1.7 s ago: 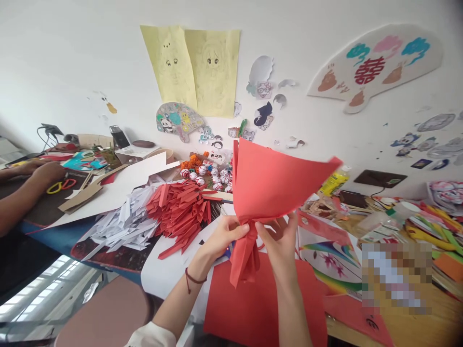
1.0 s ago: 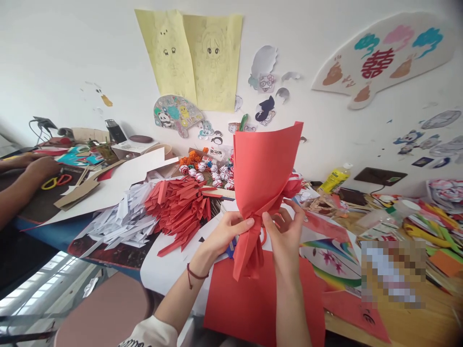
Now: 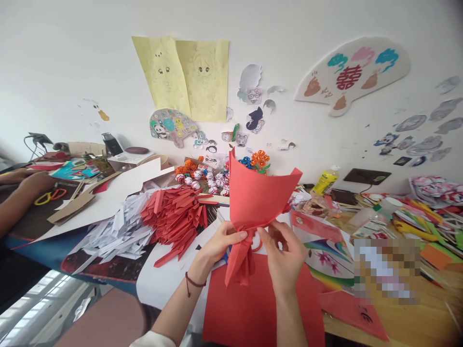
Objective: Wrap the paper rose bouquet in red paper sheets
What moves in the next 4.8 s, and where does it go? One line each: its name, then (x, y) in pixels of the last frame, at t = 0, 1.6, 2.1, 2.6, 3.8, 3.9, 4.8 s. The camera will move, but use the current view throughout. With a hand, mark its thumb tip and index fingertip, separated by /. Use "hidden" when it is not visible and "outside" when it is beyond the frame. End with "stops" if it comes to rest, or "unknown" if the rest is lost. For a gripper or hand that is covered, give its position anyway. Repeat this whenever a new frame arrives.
paper rose bouquet in red wrapping: (255, 204) hidden hidden (267, 210) (262, 205) stops

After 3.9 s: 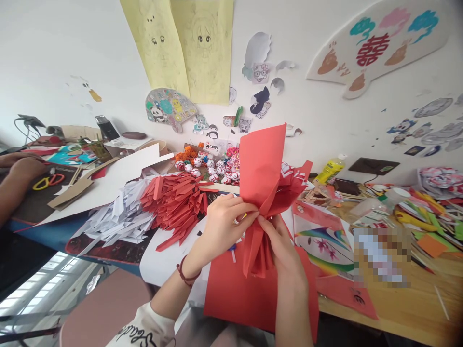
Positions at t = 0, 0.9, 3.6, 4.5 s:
left hand: (257, 211)/(258, 216) (256, 210)/(253, 213) (250, 213)/(242, 227) (221, 241)/(222, 243)

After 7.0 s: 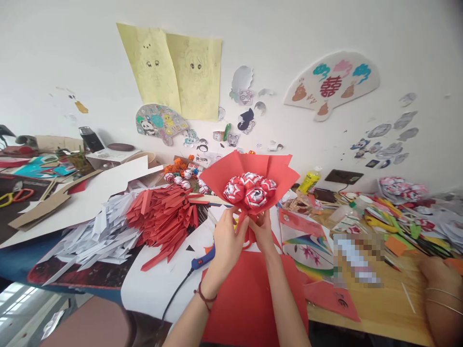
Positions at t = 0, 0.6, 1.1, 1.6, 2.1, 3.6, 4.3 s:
paper rose bouquet in red wrapping: (250, 191) (261, 197) (252, 191) (251, 190) (255, 191) (257, 196) (258, 196)
left hand: (245, 218)/(241, 210) (244, 208)/(246, 214) (244, 204)/(246, 210) (258, 215)/(251, 209) (257, 218)/(258, 218) (258, 224)/(254, 211) (254, 226)/(250, 209)
right hand: (248, 216)/(259, 198) (245, 218)/(248, 207) (247, 215)/(249, 203) (247, 217)/(261, 199) (260, 222)/(258, 206) (255, 225)/(250, 217) (256, 227)/(254, 224)

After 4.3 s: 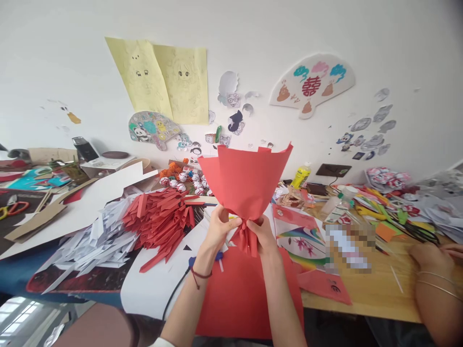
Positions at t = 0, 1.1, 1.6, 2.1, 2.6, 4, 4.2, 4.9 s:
paper rose bouquet in red wrapping: (246, 191) (248, 190) (246, 189) (255, 181) (266, 179) (265, 180) (263, 178) (268, 181)
left hand: (243, 219)/(239, 204) (245, 218)/(248, 214) (242, 212)/(243, 224) (245, 205)/(251, 211) (256, 201)/(259, 207) (263, 204)/(263, 200) (264, 204)/(262, 201) (262, 207)/(265, 203)
right hand: (245, 220)/(244, 218) (247, 217)/(246, 215) (246, 212)/(248, 221) (250, 204)/(251, 213) (259, 202)/(260, 212) (265, 207)/(259, 203) (266, 208)/(259, 202) (265, 206)/(267, 199)

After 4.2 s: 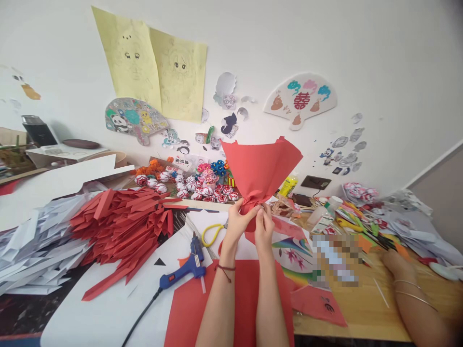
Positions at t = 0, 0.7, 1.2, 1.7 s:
paper rose bouquet in red wrapping: (259, 178) (264, 180) (263, 181) (268, 192)
left hand: (259, 207)/(256, 204) (258, 209)/(261, 206) (251, 216)/(247, 204) (256, 228)/(257, 215)
right hand: (260, 211)/(253, 205) (261, 209)/(262, 202) (256, 216)/(259, 200) (253, 227)/(283, 206)

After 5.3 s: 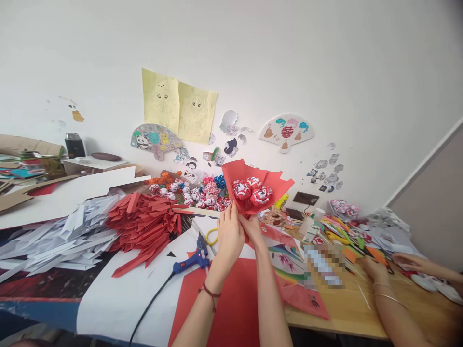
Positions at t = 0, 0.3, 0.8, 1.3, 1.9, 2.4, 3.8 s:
paper rose bouquet in red wrapping: (252, 193) (256, 194) (256, 195) (251, 196) (247, 201) hidden (237, 208)
left hand: (237, 222)/(236, 203) (235, 221)/(235, 201) (236, 222)/(235, 200) (232, 223)/(231, 203) (227, 228)/(226, 209) (186, 263)/(192, 251) (183, 272)/(192, 248)

